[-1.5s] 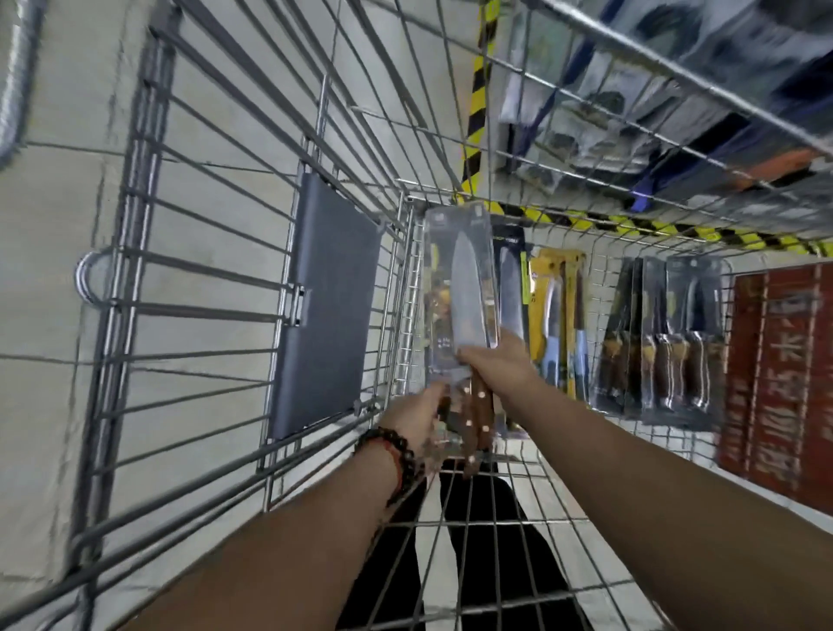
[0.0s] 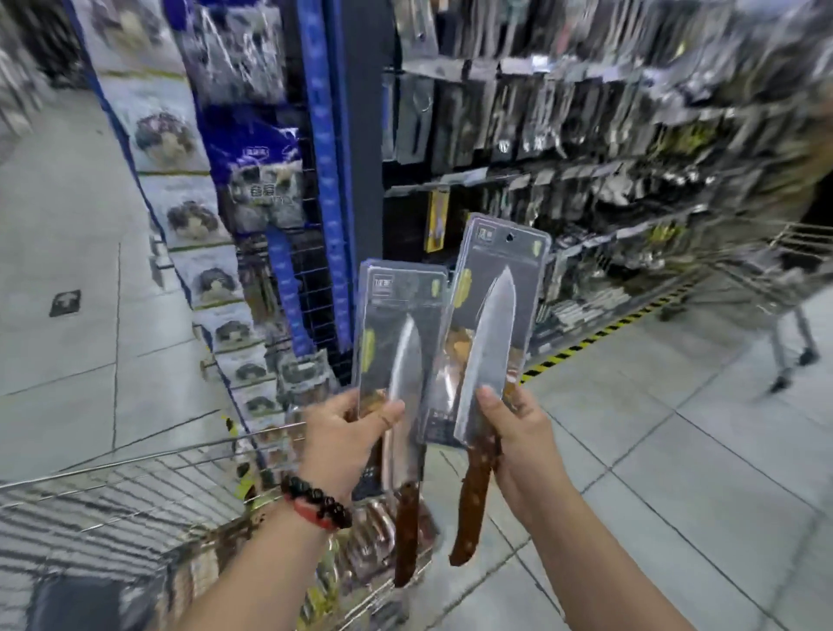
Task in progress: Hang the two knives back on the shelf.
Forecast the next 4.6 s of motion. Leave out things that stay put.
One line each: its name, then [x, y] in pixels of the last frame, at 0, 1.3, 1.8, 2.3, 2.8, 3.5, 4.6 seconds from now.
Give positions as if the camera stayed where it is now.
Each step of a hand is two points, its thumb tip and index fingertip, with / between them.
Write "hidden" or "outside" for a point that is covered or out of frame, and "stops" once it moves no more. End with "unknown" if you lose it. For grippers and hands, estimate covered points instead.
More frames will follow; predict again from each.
packaged knife with wooden handle: [485, 375] [586, 232] [492, 244] [431, 249] [416, 238] [411, 237] [386, 228]
packaged knife with wooden handle: [397, 407] [533, 261] [461, 274] [414, 255] [402, 255] [405, 256] [417, 254]
left hand: [400, 406]/[393, 404] [518, 250]/[519, 256] [446, 272]/[448, 267] [403, 256]/[403, 255] [394, 256]/[392, 258] [397, 262]/[397, 259] [409, 261]/[408, 257]
right hand: [476, 391]/[473, 377] [581, 237]/[571, 251] [486, 252]/[479, 255] [430, 254]/[434, 262] [414, 246]/[417, 249] [409, 242]/[408, 249] [396, 232]/[398, 236]

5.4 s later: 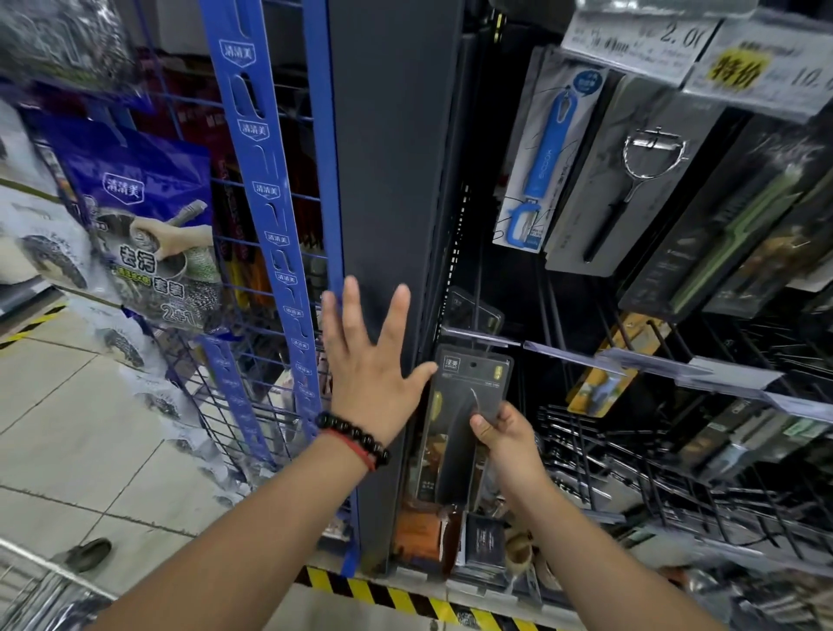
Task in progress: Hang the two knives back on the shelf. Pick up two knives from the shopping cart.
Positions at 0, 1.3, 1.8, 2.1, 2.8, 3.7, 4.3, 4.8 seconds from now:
packaged knife with wooden handle: [458, 445] [459, 424] [460, 380] stops
left hand: [432, 366]/[399, 284] [418, 355]/[398, 275] [418, 356]/[399, 277] [418, 355]/[399, 276] [387, 479]/[387, 445] outside outside outside
right hand: [473, 421]/[468, 404] [473, 392]/[471, 386] [469, 364]/[468, 358] [484, 367]/[482, 369] [459, 464]/[452, 455] outside outside outside

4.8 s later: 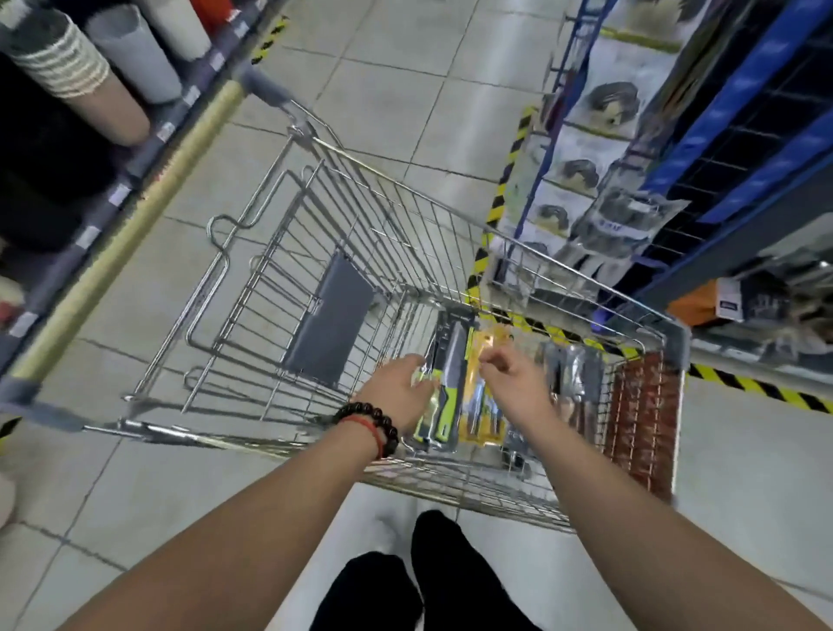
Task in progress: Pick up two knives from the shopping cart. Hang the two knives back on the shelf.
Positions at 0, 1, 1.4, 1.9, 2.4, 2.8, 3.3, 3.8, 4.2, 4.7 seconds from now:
green-handled knife in black pack: [450, 380] [453, 384] [443, 380] [499, 358] [810, 549] hidden hidden hidden hidden outside
green-handled knife in black pack: [431, 377] [430, 370] [415, 367] [412, 334] [591, 386] outside hidden outside outside outside
left hand: [428, 378]/[424, 355] [432, 373]/[432, 380] [425, 352]/[409, 362] [418, 324]/[398, 311] [630, 379]/[613, 374] outside unknown
right hand: [484, 365]/[477, 363] [435, 397]/[452, 406] [429, 387]/[444, 384] [468, 375]/[495, 364] [812, 551]/outside unknown

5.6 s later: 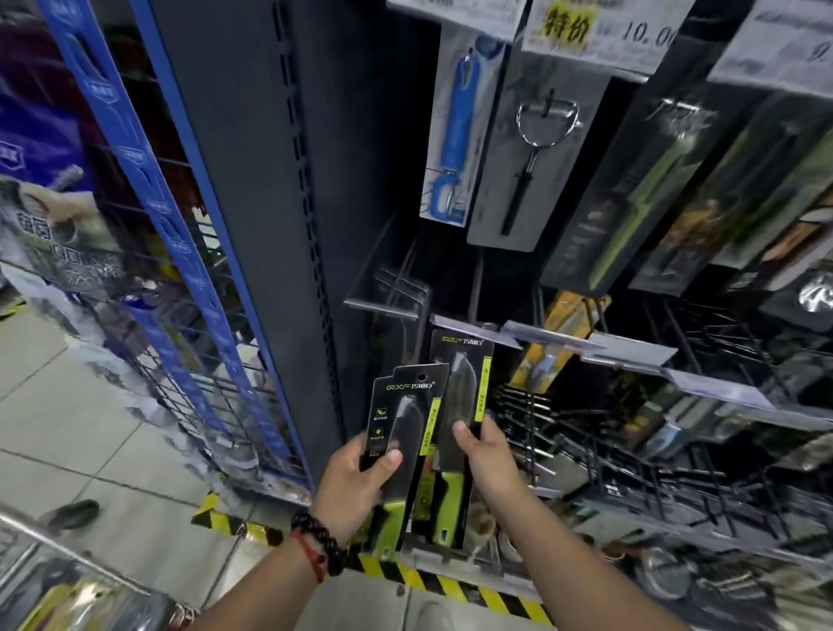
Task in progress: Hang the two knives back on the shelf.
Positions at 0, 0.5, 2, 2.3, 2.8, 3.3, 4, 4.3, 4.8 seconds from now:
green-handled knife in black pack: [454, 436] [452, 415] [462, 343] [457, 306] [457, 306] [457, 306] hidden hidden hidden
green-handled knife in black pack: [400, 458] [399, 449] [408, 454] [419, 453] [440, 427] [444, 404] [455, 376] [457, 355] [454, 355]
left hand: [398, 449]/[399, 436] [397, 441]/[397, 433] [404, 449]/[406, 440] [417, 444]/[420, 435] [353, 350]/[307, 304] [339, 331]/[281, 261] [338, 331]/[281, 260] [337, 330]/[281, 261] [323, 367]/[290, 313]
right hand: [453, 419]/[456, 410] [440, 409]/[439, 403] [466, 361]/[474, 358] [460, 398]/[444, 405] [452, 392]/[449, 395] [458, 369]/[455, 369] [465, 342]/[466, 338] [471, 329]/[488, 324] [467, 387]/[464, 383]

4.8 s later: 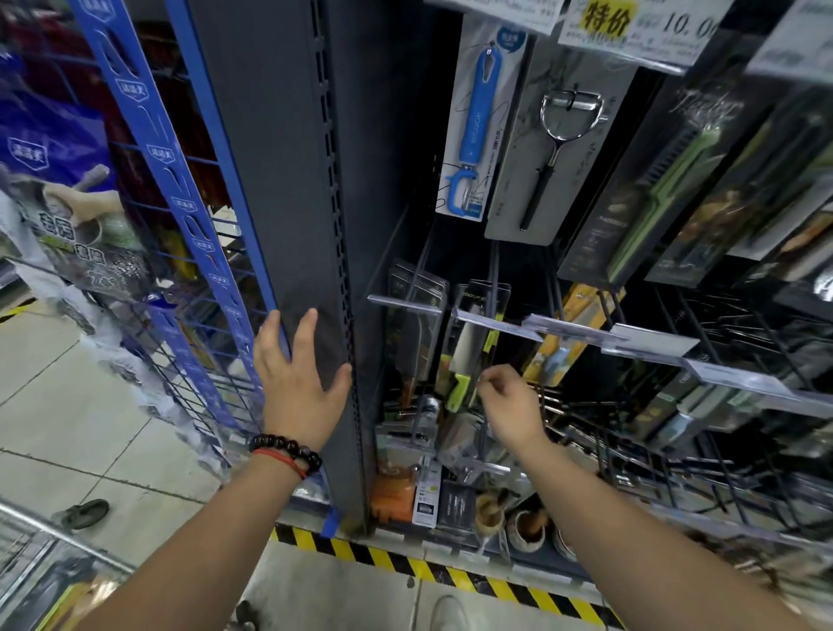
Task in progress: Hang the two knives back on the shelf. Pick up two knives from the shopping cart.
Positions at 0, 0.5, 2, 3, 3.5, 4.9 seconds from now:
left hand: [343, 364]/[311, 311] [327, 548]/[316, 507] unknown
right hand: [485, 382]/[482, 378] [393, 508]/[386, 515] unknown

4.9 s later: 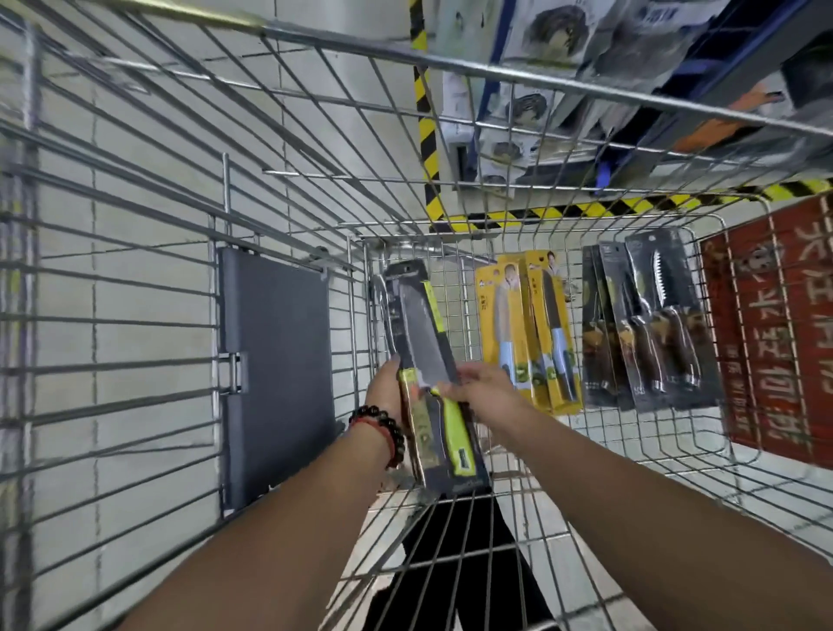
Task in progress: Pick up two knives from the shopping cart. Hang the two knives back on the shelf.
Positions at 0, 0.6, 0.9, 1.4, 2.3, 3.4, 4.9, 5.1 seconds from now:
green-handled knife in black pack: [436, 377] [728, 445] hidden hidden hidden hidden outside outside
green-handled knife in black pack: [400, 364] [465, 342] hidden hidden hidden hidden outside outside
left hand: [400, 353]/[417, 367] [512, 406]/[473, 354] unknown
right hand: [439, 388]/[444, 372] [760, 491]/[705, 369] unknown

